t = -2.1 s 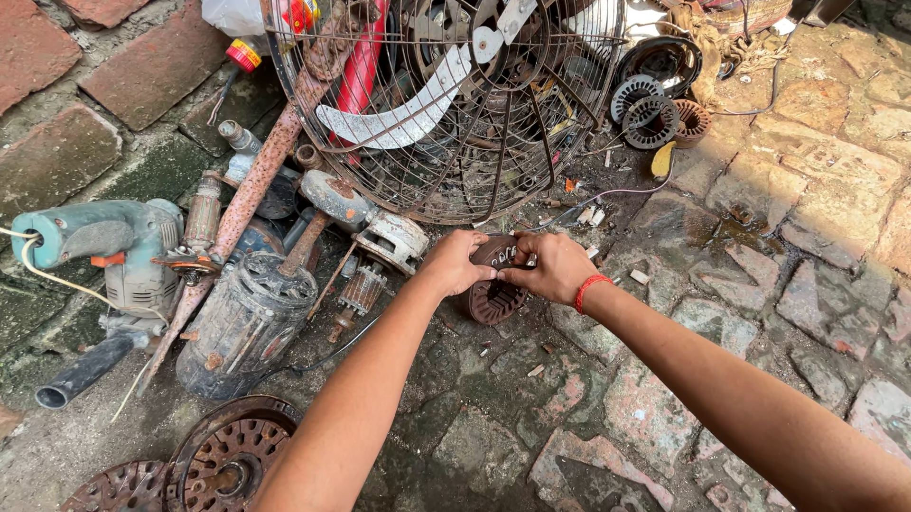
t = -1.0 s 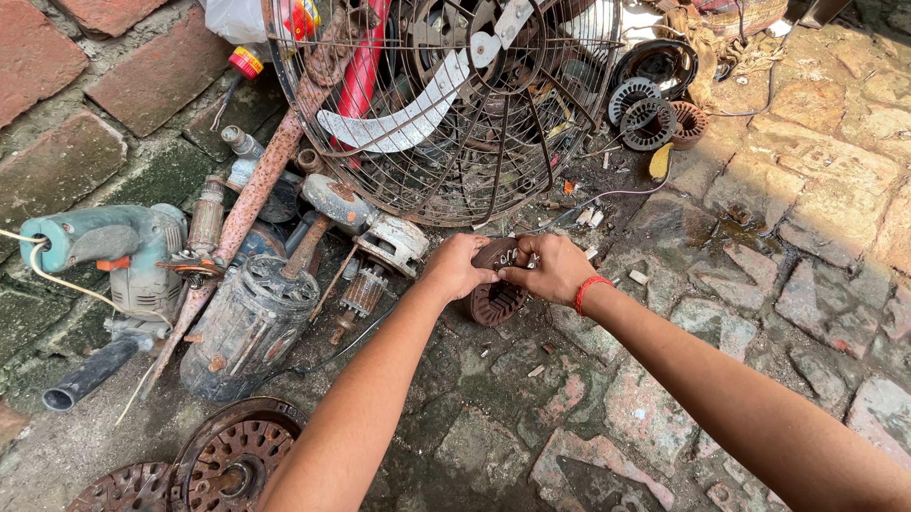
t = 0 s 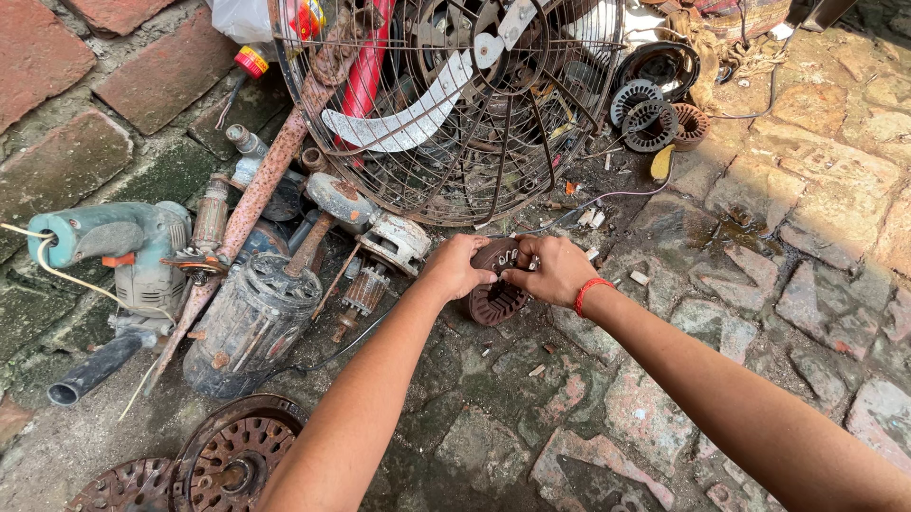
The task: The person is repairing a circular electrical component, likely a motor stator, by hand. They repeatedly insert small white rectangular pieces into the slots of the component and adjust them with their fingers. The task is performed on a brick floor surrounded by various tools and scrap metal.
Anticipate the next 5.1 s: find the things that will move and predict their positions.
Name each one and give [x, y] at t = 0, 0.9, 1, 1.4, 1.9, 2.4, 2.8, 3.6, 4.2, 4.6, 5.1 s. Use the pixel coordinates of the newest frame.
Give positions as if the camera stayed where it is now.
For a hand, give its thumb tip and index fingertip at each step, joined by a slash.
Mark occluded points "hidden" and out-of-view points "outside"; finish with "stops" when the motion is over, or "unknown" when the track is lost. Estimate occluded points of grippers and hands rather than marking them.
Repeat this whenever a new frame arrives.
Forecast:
left hand: [494, 283]/[489, 247] [500, 287]/[494, 247] [496, 287]/[491, 250] [508, 287]/[510, 259] [502, 277]/[503, 272] [498, 280]/[494, 270] [487, 278]/[487, 264] [502, 300]/[500, 272] [480, 292]/[478, 253] stops
right hand: [508, 278]/[532, 275] [514, 277]/[529, 264] [514, 272]/[535, 262] [499, 272]/[516, 238] [505, 280]/[522, 244] [507, 283]/[522, 246] [505, 284]/[522, 250] [515, 260]/[529, 260] [511, 279]/[519, 265] [503, 287]/[518, 278] [501, 282]/[520, 275]

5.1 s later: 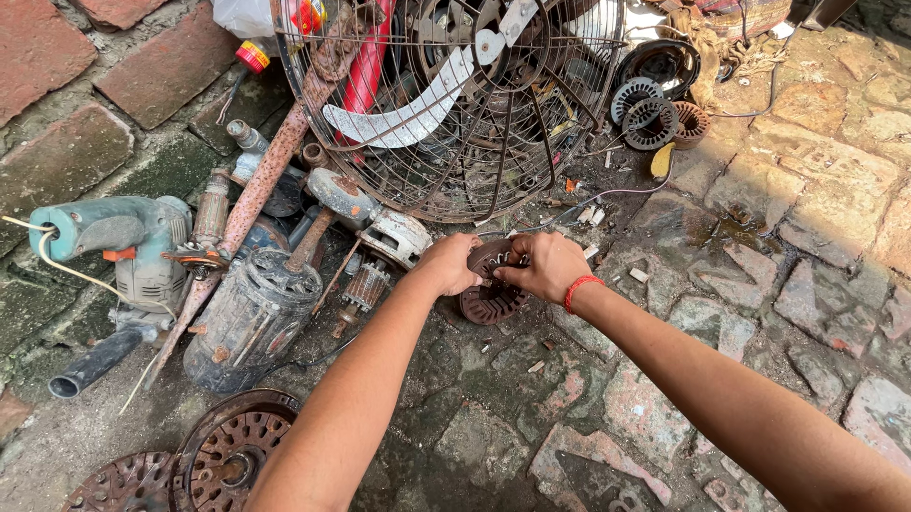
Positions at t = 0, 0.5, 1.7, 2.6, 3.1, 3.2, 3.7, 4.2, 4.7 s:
right hand: [500, 277]/[518, 271] [510, 274]/[529, 270] [515, 276]/[534, 275] [511, 275]/[530, 272] [505, 275]/[513, 262] [504, 273]/[506, 257] [503, 275]/[521, 270] stops

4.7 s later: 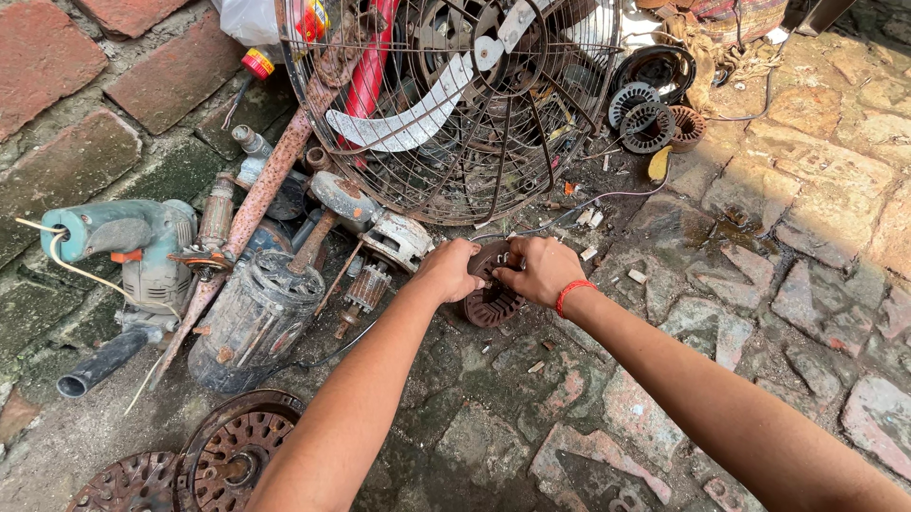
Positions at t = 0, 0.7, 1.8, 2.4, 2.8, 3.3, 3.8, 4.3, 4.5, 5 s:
rusty slotted motor stator: [492, 286] [493, 285] [500, 285] [519, 291] stops
left hand: [483, 287]/[477, 251] [483, 286]/[474, 249] [487, 287]/[486, 255] [509, 272]/[514, 265] [509, 267]/[509, 269] [513, 271]/[510, 271] [489, 274]/[483, 272] [514, 278]/[514, 270] stops
right hand: [498, 275]/[517, 267] [498, 274]/[518, 268] [505, 259]/[526, 265] [514, 267]/[545, 260] [514, 268]/[548, 261] [518, 268]/[550, 261] [529, 265]/[562, 261] stops

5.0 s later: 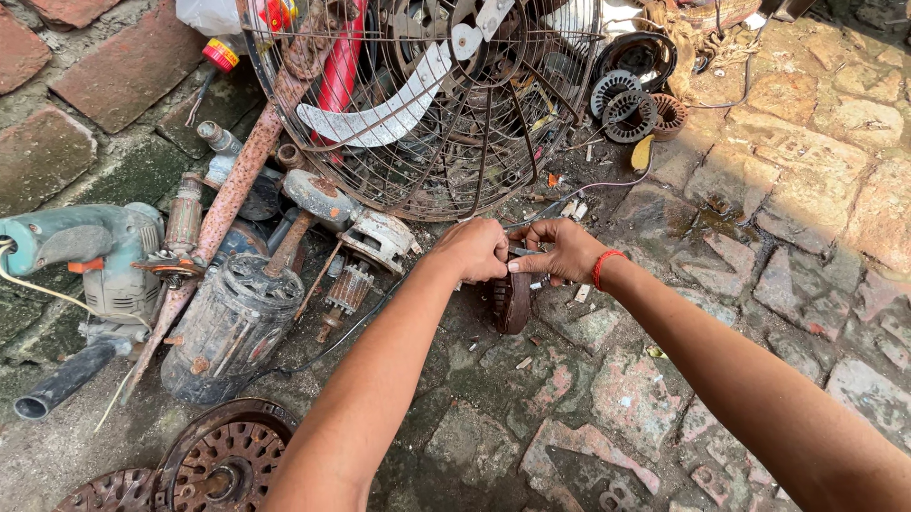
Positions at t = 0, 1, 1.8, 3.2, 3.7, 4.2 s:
rusty slotted motor stator: [510, 292] [510, 288] [507, 291] [508, 286] [500, 291] [485, 288]
small white insulation strip: hidden [486, 264] [457, 312] [457, 312] [457, 312] hidden
left hand: [498, 275]/[497, 269] [469, 271]/[469, 269] [497, 275]/[494, 268] [490, 308]/[490, 309] [489, 276]/[495, 281] [485, 275]/[484, 248]
right hand: [513, 265]/[544, 258] [515, 264]/[547, 259] [510, 266]/[539, 259] [509, 260]/[540, 254] [500, 264]/[532, 259] [494, 258]/[521, 263]

